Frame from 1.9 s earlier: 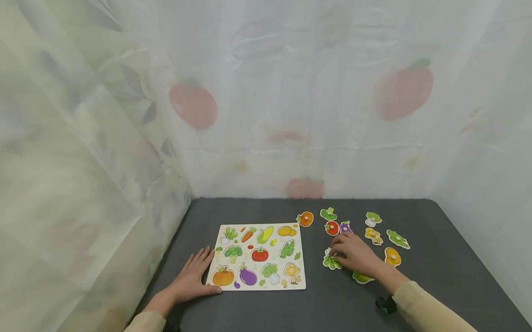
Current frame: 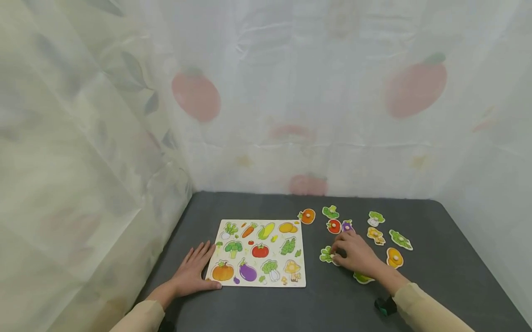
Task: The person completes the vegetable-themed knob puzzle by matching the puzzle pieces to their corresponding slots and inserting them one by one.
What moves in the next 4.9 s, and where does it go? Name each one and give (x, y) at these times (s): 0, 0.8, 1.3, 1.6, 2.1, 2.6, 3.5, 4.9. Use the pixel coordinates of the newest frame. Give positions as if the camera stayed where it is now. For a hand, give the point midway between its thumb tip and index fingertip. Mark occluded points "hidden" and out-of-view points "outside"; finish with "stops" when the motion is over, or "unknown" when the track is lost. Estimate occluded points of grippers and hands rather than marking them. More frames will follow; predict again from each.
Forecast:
white radish puzzle piece with green leaves: (330, 255) (328, 258) (328, 259) (327, 259) (327, 258) (327, 258) (258, 231) (230, 231)
right hand: (327, 258) (325, 260) (323, 261) (323, 262) (323, 262) (322, 259) (250, 232) (225, 232)

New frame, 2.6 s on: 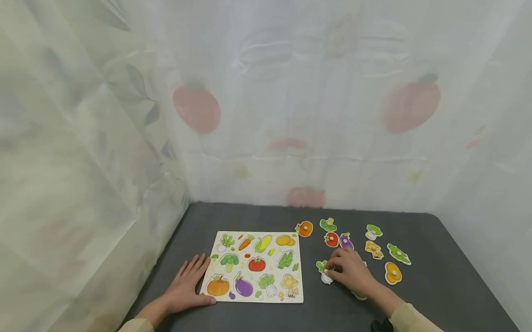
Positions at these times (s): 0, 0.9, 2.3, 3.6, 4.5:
white radish puzzle piece with green leaves: (325, 271) (254, 243) (227, 243) stops
right hand: (320, 273) (247, 244) (221, 244) (269, 213) (350, 222)

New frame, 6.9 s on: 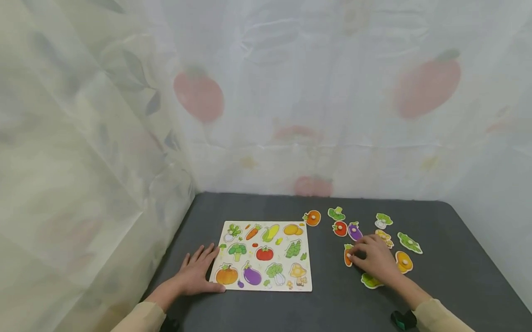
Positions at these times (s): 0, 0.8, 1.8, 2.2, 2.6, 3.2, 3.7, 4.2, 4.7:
orange carrot puzzle piece: (348, 255) (349, 255) (340, 244) (304, 231) (275, 230) (259, 231) (253, 232) stops
right hand: (344, 259) (345, 259) (335, 247) (300, 234) (269, 232) (252, 234) (247, 235) (246, 236) (271, 216)

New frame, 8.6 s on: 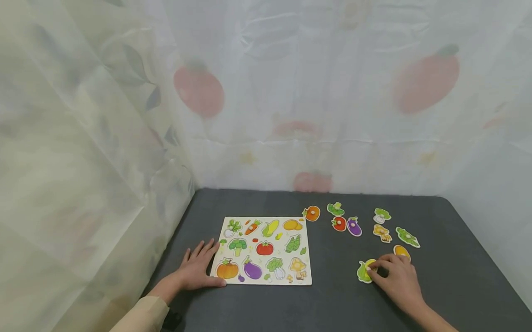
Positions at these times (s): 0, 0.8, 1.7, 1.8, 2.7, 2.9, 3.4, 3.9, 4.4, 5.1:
yellow corn puzzle piece: (367, 270) (367, 270) (309, 229) (304, 227) (278, 227) (273, 227) stops
right hand: (364, 274) (363, 273) (306, 232) (300, 230) (272, 227) (268, 227) stops

